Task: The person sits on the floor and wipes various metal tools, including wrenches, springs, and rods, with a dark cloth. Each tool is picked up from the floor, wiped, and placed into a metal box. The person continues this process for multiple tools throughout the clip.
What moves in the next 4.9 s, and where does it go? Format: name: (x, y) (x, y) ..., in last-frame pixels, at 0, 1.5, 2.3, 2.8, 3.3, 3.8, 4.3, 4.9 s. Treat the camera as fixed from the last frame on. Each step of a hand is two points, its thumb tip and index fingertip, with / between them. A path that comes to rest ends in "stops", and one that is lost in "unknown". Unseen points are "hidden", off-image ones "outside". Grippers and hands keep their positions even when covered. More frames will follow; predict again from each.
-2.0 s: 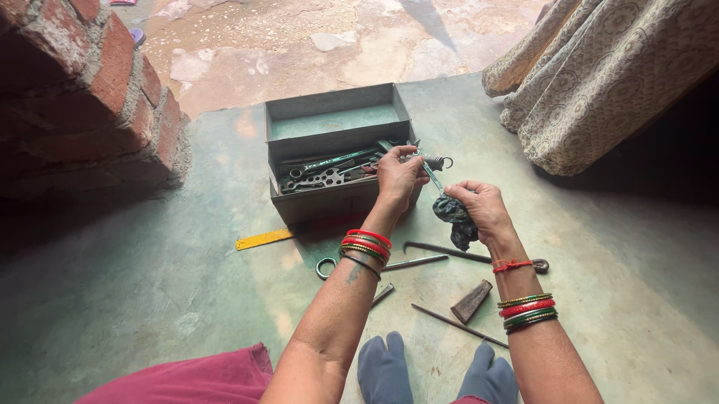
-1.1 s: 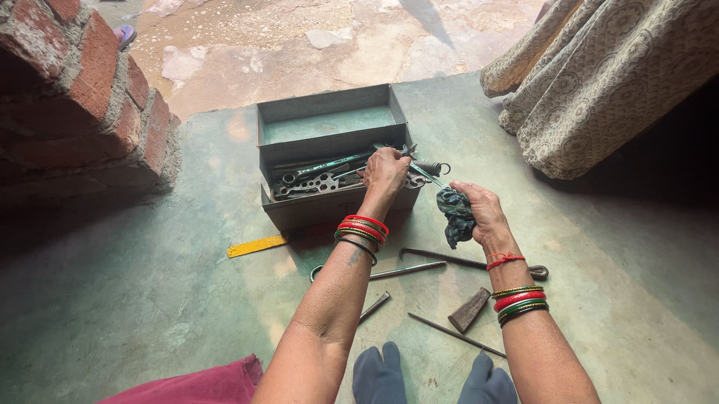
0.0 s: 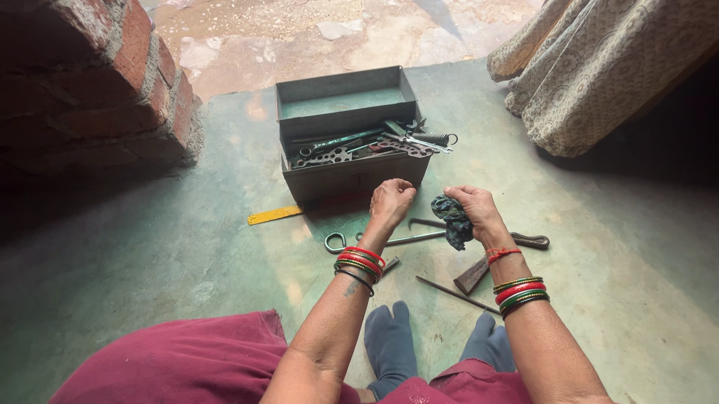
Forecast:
dark cloth: (453, 219) (425, 168) (402, 222) (384, 204) (405, 194) (417, 192) (436, 213) (386, 186)
silver rod with ring end: (393, 241) (415, 204) (382, 171) (359, 168) (373, 168) (400, 145) (428, 174) (464, 151)
left hand: (412, 189)/(410, 186) (415, 178)/(419, 172) (378, 157)/(381, 154) (352, 150)/(354, 152) (369, 154)/(371, 158) (403, 156)/(434, 177) (440, 197)/(441, 200) (375, 158)/(370, 160)
right hand: (448, 189)/(445, 193) (421, 161)/(425, 143) (393, 204)/(390, 194) (390, 219)/(377, 208) (395, 203)/(398, 186) (412, 176)/(412, 172) (429, 160)/(416, 162) (463, 148)/(455, 152)

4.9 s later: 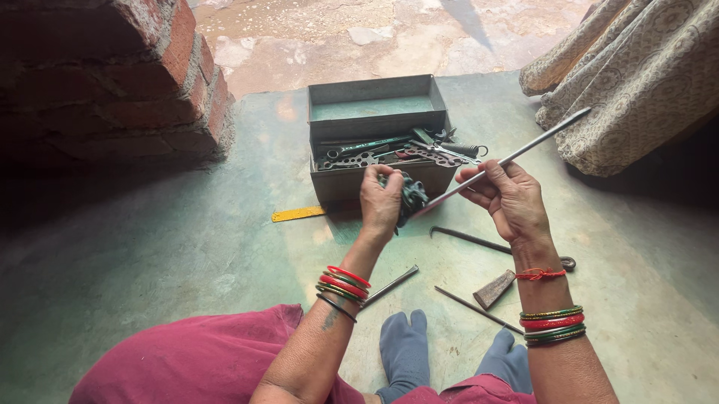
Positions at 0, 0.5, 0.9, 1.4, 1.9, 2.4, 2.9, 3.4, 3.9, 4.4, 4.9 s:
dark cloth: (410, 196) (386, 172) (364, 160) (376, 170) (374, 180) (385, 177) (425, 177) (367, 168) (414, 191) (411, 197) (404, 170)
silver rod with ring end: (494, 167) (478, 172) (437, 203) (427, 207) (425, 215) (431, 191) (426, 182) (387, 188) (398, 171) (406, 186) (442, 191)
left hand: (401, 168)/(396, 169) (393, 156)/(383, 156) (361, 151)/(359, 146) (363, 153)/(361, 146) (373, 152)/(369, 163) (371, 162)/(352, 150) (438, 177)/(421, 160) (343, 142)/(344, 147) (393, 158)/(406, 165) (418, 169)/(423, 171) (418, 161)/(411, 164)
right hand: (492, 163)/(483, 167) (480, 167)/(487, 183) (440, 206)/(443, 209) (428, 213)/(427, 206) (421, 219)/(419, 221) (432, 200)/(435, 192) (438, 195)/(429, 191) (411, 202)/(408, 210) (424, 195)/(419, 203) (437, 189)/(428, 192) (464, 180)/(458, 184)

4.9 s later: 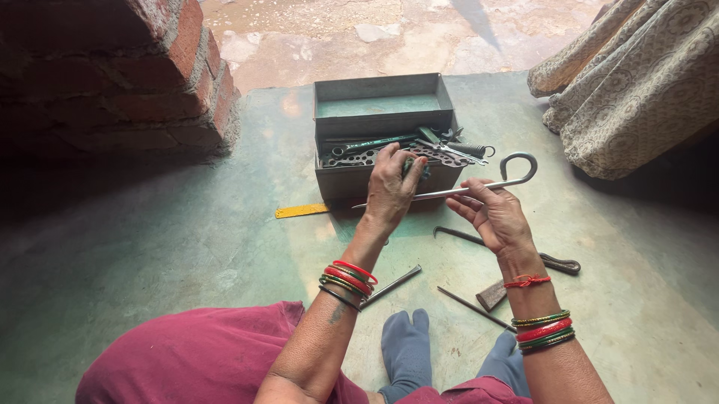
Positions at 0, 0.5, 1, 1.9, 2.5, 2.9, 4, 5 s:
dark cloth: (413, 169) (417, 174) (459, 186) (432, 175) (406, 160) (434, 230) (425, 234) (424, 198)
silver rod with ring end: (452, 192) (480, 179) (467, 184) (477, 174) (483, 171) (459, 181) (424, 197) (410, 223)
left hand: (429, 160)/(421, 164) (431, 175)/(418, 165) (463, 186)/(448, 179) (437, 183)/(435, 160) (417, 171)/(418, 159) (455, 186)/(457, 174) (455, 184)/(442, 184) (408, 150)/(412, 157)
right hand: (474, 181)/(468, 186) (506, 175)/(502, 173) (497, 172)/(493, 171) (519, 170)/(517, 168) (527, 171)/(523, 166) (485, 176)/(483, 169) (496, 173)/(480, 165) (423, 205)/(426, 176)

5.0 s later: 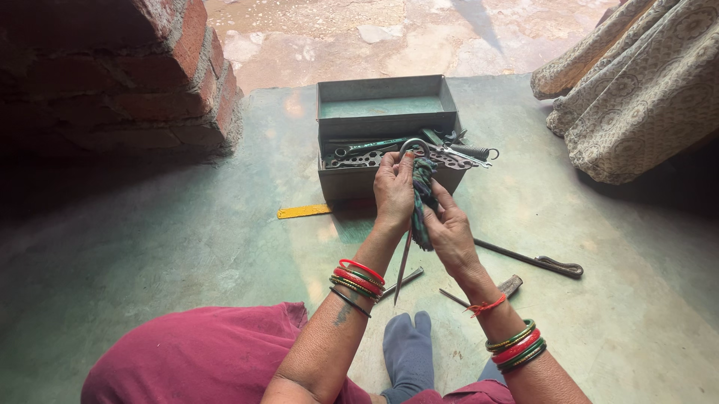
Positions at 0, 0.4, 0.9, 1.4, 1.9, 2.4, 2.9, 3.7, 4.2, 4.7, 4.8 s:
dark cloth: (424, 200) (446, 199) (479, 177) (451, 201) (478, 233) (443, 240) stops
silver rod with ring end: (410, 224) (431, 214) (420, 209) (383, 217) (380, 206) (369, 172) (375, 135) (357, 128) (365, 122) stops
left hand: (409, 152)/(412, 158) (430, 160)/(437, 165) (411, 149)/(420, 158) (434, 186)/(431, 178) (430, 213)/(427, 211) (412, 180)/(413, 175) (385, 145)/(391, 136) (351, 132)/(355, 134) (360, 129)/(362, 126) stops
right hand: (423, 206)/(426, 178) (456, 186)/(453, 179) (504, 176)/(500, 169) (457, 196)/(445, 168) (476, 208)/(474, 211) (423, 179)/(418, 172) (408, 156)/(409, 154) (393, 129)/(390, 125) (402, 130)/(398, 128) stops

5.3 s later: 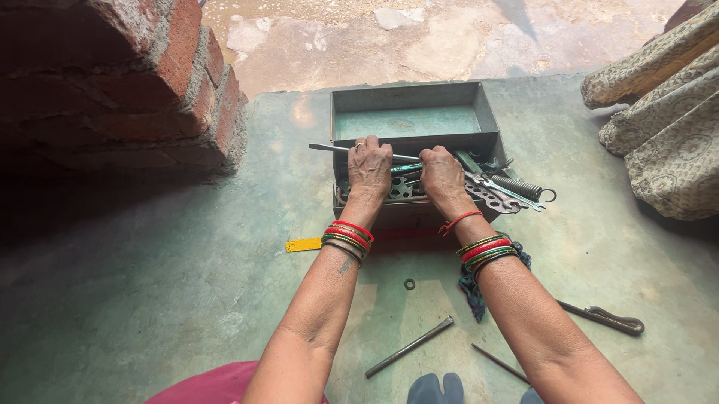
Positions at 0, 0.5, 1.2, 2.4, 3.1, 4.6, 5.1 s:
dark cloth: (474, 287) (474, 287) (474, 287) (474, 287) (474, 287) (623, 255) (611, 244)
silver rod with ring end: (390, 156) (394, 162) (402, 180) stops
dark hooked rod with loop handle: (566, 307) (566, 307) (566, 307) (574, 304) (576, 239) (571, 279) (566, 278)
left hand: (380, 161)/(383, 155) (394, 169)/(390, 162) (472, 238)/(467, 224) (550, 294)/(552, 291) (565, 248)/(559, 241) (558, 279)/(551, 276) (563, 283)/(557, 281)
right hand: (426, 161)/(423, 160) (425, 175)/(424, 166) (485, 244)/(476, 231) (588, 317)/(581, 300) (615, 265)/(607, 260) (612, 248)/(620, 237) (601, 246)/(598, 238)

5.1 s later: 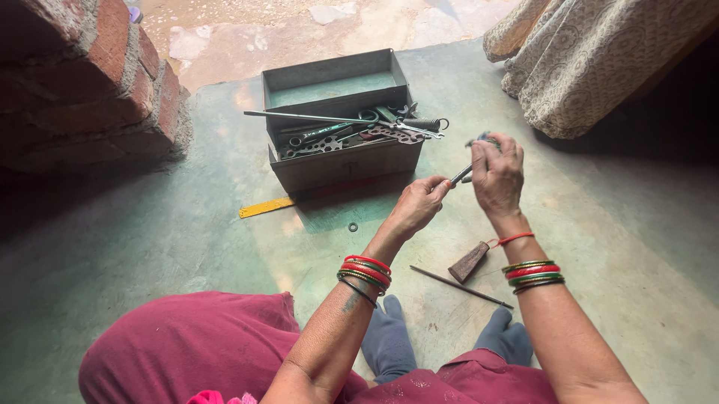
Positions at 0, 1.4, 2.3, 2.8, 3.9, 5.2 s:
dark cloth: (481, 146) (500, 151) (458, 148) (495, 140) (468, 129) (431, 183)
dark hooked rod with loop handle: (454, 181) (444, 173) (426, 184) (425, 186) (411, 178) (416, 183)
left hand: (449, 183)/(451, 187) (439, 172)/(446, 180) (448, 176)/(443, 171) (444, 186)/(440, 179) (439, 170)/(431, 163) (440, 174)/(432, 167)
right hand: (475, 149)/(476, 147) (513, 122)/(512, 113) (446, 166)/(445, 153) (503, 124)/(512, 116) (456, 146)/(458, 134) (465, 173)/(474, 176)

